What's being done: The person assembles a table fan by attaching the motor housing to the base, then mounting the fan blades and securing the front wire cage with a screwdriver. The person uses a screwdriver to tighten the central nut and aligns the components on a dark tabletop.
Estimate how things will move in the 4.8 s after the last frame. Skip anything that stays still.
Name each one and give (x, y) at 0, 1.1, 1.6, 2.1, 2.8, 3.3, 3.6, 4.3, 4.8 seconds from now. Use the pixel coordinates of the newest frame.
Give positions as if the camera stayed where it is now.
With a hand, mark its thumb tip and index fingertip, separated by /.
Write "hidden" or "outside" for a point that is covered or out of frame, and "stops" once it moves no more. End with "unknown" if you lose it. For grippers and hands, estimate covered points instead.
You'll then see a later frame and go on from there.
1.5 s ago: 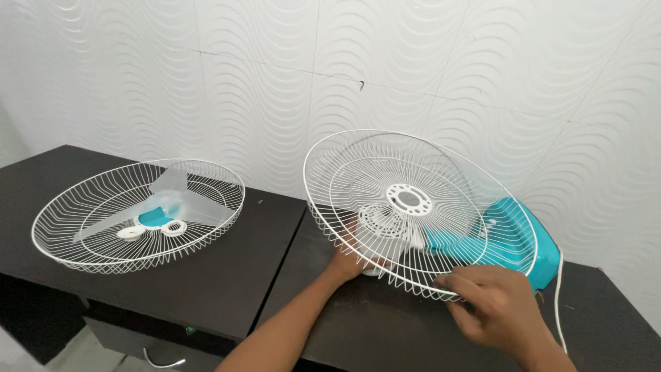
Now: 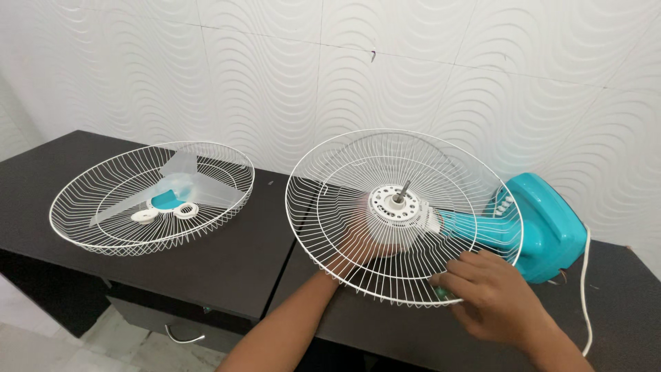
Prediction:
white wire front guard holding fan blades: (159, 198) (159, 198) (159, 198) (159, 198) (159, 198) (169, 202) (218, 214) (251, 224) (251, 224)
white plastic ring nut: (186, 210) (186, 210) (186, 210) (186, 210) (186, 210) (186, 210) (186, 210) (271, 243) (274, 246)
green-handled screwdriver: (442, 292) (439, 287) (442, 284) (418, 193) (415, 191) (415, 188) (414, 187) (415, 182) (424, 186)
turquoise fan base with white motor: (485, 229) (494, 234) (493, 231) (497, 230) (500, 234) (494, 241) stops
left hand: (411, 242)/(393, 194) (412, 237)/(395, 196) (411, 235)/(396, 196) (409, 235)/(396, 199) (393, 245)/(383, 213) (238, 226)/(240, 217) (278, 245)/(284, 235) (266, 255)/(277, 235) (266, 256)/(267, 244)
right hand: (455, 306)/(435, 284) (447, 302)/(423, 274) (447, 305)/(425, 273) (402, 218)/(404, 192) (400, 217)/(411, 199) (400, 217)/(409, 195) (401, 216)/(411, 197) (402, 210)/(405, 191) (408, 212)/(410, 190)

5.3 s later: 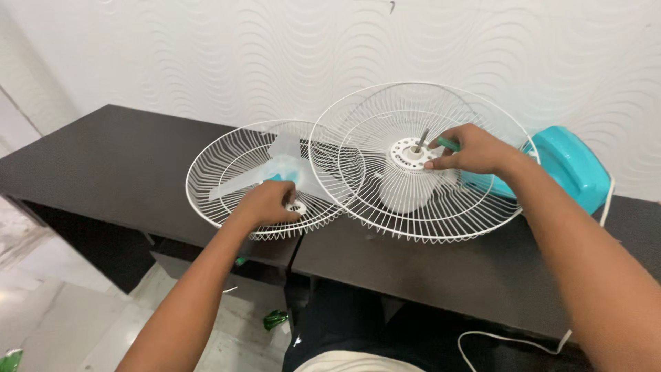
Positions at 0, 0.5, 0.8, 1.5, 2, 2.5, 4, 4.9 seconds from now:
white plastic ring nut: (295, 208) (316, 122) (432, 122) (416, 145) (413, 152) stops
green-handled screwdriver: (448, 144) (468, 128) (465, 125) (425, 149) (417, 153) (414, 153) stops
left hand: (296, 218)/(287, 203) (318, 141)/(312, 112) (423, 146)/(443, 91) (408, 169)/(424, 120) (324, 153)/(308, 148) (328, 156)/(320, 144) (321, 161)/(331, 164) (316, 152)/(333, 156)
right hand: (429, 170)/(433, 148) (445, 148)/(448, 131) (438, 135)/(439, 121) (421, 169)/(411, 143) (425, 163)/(399, 147) (425, 170)/(407, 147) (423, 172)/(401, 149) (416, 171)/(397, 151)

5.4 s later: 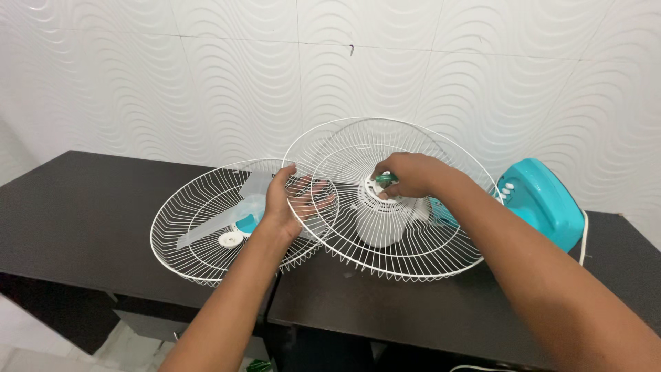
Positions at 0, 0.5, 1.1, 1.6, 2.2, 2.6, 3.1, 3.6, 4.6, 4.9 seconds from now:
left hand: (292, 168)/(303, 173) (291, 171)/(302, 176) (290, 166)/(302, 171) (290, 163)/(308, 171) (284, 181)/(295, 188) (284, 183)/(296, 187) (283, 191)/(296, 199) (280, 178)/(296, 188) (281, 187)/(294, 195) (318, 179)/(301, 151)

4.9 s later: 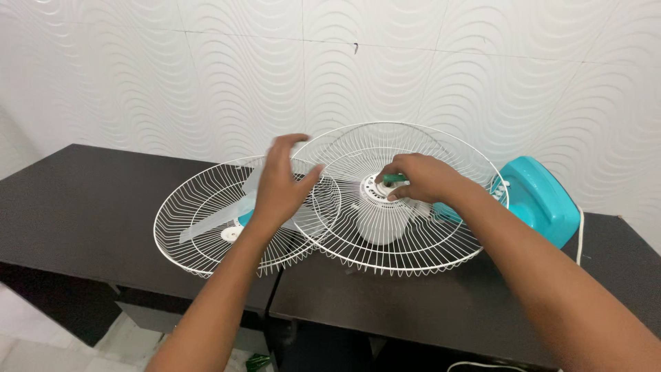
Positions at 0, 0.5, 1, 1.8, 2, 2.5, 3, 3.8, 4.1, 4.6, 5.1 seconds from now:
green-handled screwdriver: (393, 178) (396, 180) (386, 177) (409, 177) (406, 172) (406, 169) (413, 170) (420, 166) (418, 168) (417, 171) (425, 168)
left hand: (322, 174)/(306, 147) (383, 211)/(379, 166) (383, 210)/(382, 169) (376, 192)/(382, 173) (374, 182)/(385, 168) (382, 183)/(385, 165) (374, 182)/(386, 170) (380, 193)/(385, 170) (378, 189)/(387, 172) (380, 185)/(387, 173) (381, 193)/(386, 172)
right hand: (392, 203)/(381, 183) (398, 197)/(386, 179) (383, 193)/(387, 177) (398, 199)/(406, 192) (397, 190)/(398, 167) (393, 189)/(410, 183) (399, 189)/(403, 184) (404, 175)/(402, 178) (405, 184)/(404, 187) (410, 185)/(403, 180) (411, 182)/(409, 189)

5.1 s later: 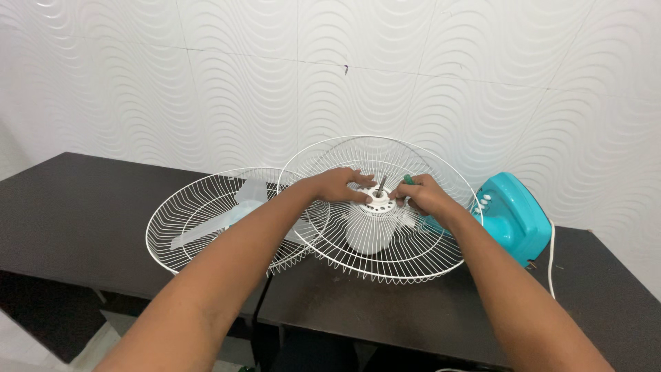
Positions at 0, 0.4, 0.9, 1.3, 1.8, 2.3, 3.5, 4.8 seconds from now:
left hand: (367, 203)/(372, 184) (366, 197)/(376, 185) (372, 210)/(370, 188) (364, 201)/(374, 187) (376, 199)/(369, 185) (368, 206)/(372, 185) (367, 197)/(378, 169) (367, 202)/(382, 164)

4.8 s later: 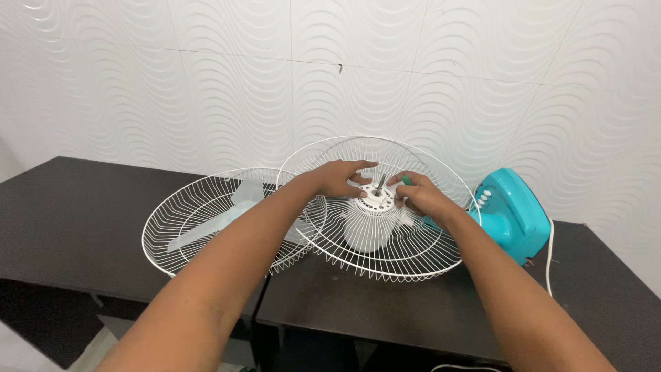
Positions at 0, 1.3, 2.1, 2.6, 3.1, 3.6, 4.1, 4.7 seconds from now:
green-handled screwdriver: (407, 181) (397, 183) (384, 188) (401, 175) (406, 173) (409, 178) (399, 182) (393, 173)
left hand: (365, 199)/(379, 161) (368, 206)/(377, 164) (365, 202)/(374, 158) (379, 198)/(375, 158) (375, 205)/(382, 161) (365, 199)/(380, 169) (386, 209)/(376, 161) (384, 201)/(373, 169)

